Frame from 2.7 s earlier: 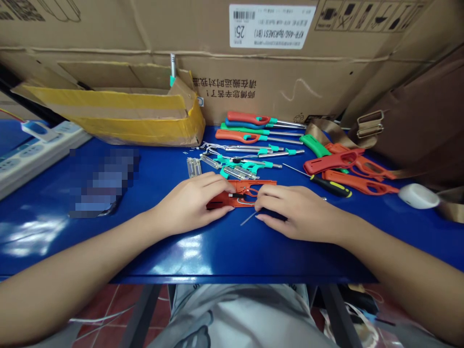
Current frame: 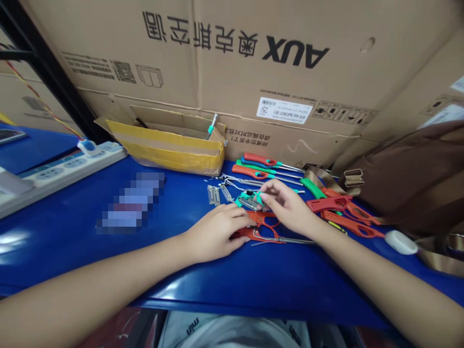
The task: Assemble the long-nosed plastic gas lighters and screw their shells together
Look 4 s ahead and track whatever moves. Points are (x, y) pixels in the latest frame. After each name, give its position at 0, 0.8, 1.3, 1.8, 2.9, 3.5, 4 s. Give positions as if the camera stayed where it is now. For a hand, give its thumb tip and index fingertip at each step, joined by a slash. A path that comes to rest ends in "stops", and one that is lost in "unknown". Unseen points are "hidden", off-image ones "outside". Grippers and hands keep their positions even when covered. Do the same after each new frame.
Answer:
teal trigger with black igniter: (258, 198) (269, 227) (265, 232) (263, 232) (265, 231) stops
left hand: (247, 238)/(257, 229) (256, 234)/(265, 222) (258, 237)/(257, 237) (256, 237)/(255, 233) (251, 230)/(254, 231) stops
right hand: (261, 196)/(261, 196) (272, 231)/(263, 221) (268, 240)/(271, 235) (275, 238)/(274, 242) (278, 238)/(275, 243) stops

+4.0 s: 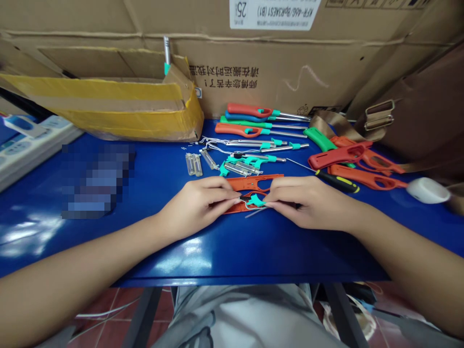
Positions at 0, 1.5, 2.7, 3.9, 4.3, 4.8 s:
orange lighter shell half: (239, 207) (243, 211) (246, 208) (246, 209) (248, 211) (249, 214)
left hand: (237, 202)/(243, 201) (242, 208)/(248, 204) (245, 216)/(249, 202) (244, 215)/(251, 203) (246, 218)/(252, 207) (245, 221)/(250, 210)
right hand: (271, 204)/(269, 212) (270, 206)/(275, 213) (272, 205)/(274, 213) (267, 206)/(268, 212) (268, 207)/(271, 217) (265, 213)/(259, 205)

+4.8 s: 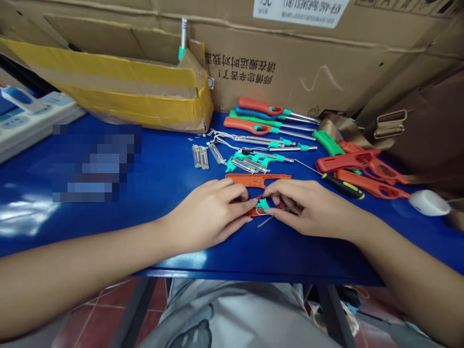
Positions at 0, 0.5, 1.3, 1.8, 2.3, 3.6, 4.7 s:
left hand: (250, 217)/(255, 207) (249, 215)/(259, 202) (245, 211)/(260, 201) stops
right hand: (270, 211)/(265, 203) (265, 208)/(265, 202) (271, 212)/(268, 210) (278, 209)/(282, 210) (278, 207)/(275, 208) (274, 205)/(271, 211) (277, 200)/(276, 205)

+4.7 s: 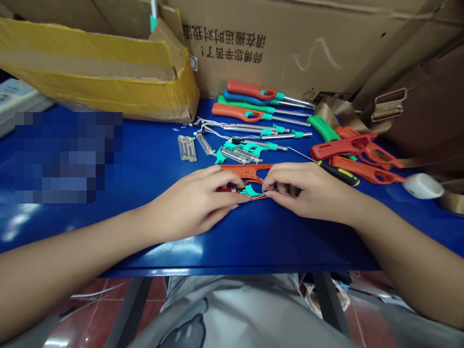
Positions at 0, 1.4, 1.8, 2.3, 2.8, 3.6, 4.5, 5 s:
orange lighter shell half: (244, 196) (244, 195) (232, 192) (232, 190) (232, 190) (233, 188) (234, 185) (234, 185)
clear gas tank: (204, 144) (204, 144) (204, 144) hidden hidden (197, 143) (227, 204) (228, 202)
metal lighter nozzle with wires and thin hose: hidden (293, 195) (282, 193) (286, 194) (287, 195) stops
left hand: (234, 204)/(251, 201) (234, 201)/(245, 198) (237, 200)/(239, 188) (206, 158)/(217, 152) (204, 159)/(218, 154) (202, 148)/(210, 142) (245, 214)/(249, 204) (246, 213)/(250, 203)
right hand: (269, 191)/(268, 196) (272, 196)/(269, 203) (260, 194)/(262, 196) (262, 195)/(264, 196) (263, 195)/(264, 198) (264, 194)/(266, 195) (258, 195)/(247, 199) (256, 200)/(252, 203)

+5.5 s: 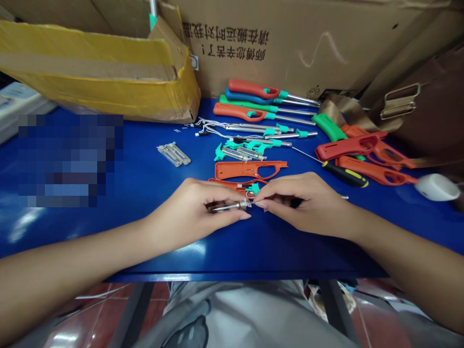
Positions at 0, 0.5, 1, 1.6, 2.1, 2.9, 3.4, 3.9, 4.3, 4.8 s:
left hand: (249, 218)/(254, 207) (249, 218)/(254, 209) (250, 219)/(254, 211) (249, 221)/(253, 209) (248, 215)/(249, 214) (250, 215)/(249, 212) (249, 211)/(248, 213) (251, 209)/(248, 216) (252, 209)/(246, 218) (251, 210)/(250, 215)

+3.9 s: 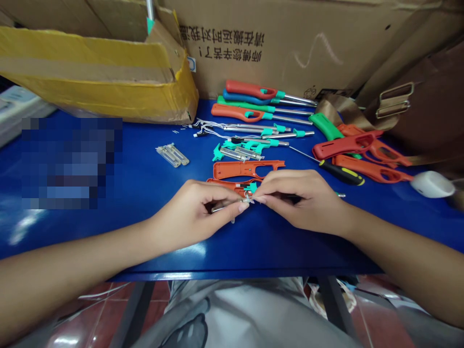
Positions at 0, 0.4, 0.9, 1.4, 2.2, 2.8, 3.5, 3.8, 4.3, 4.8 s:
clear gas tank: (228, 205) (228, 206) (228, 205) (228, 205) (229, 206) (230, 208) (220, 192) (218, 193) (221, 193) (222, 193)
left hand: (249, 208)/(246, 215) (249, 208)/(244, 217) (249, 209)/(248, 214) (248, 210)/(249, 213) (250, 211)/(254, 212) (249, 213)/(251, 215) (229, 199)/(237, 191) (228, 196)/(232, 192) (235, 195)/(233, 192) (236, 195)/(233, 192)
right hand: (260, 198)/(254, 205) (257, 198)/(253, 204) (256, 199)/(252, 206) (258, 200)/(253, 206) (258, 203)/(254, 207) (260, 205)/(257, 212) (263, 196)/(251, 178) (263, 196)/(252, 180) (262, 198)/(258, 188) (262, 197)/(258, 187)

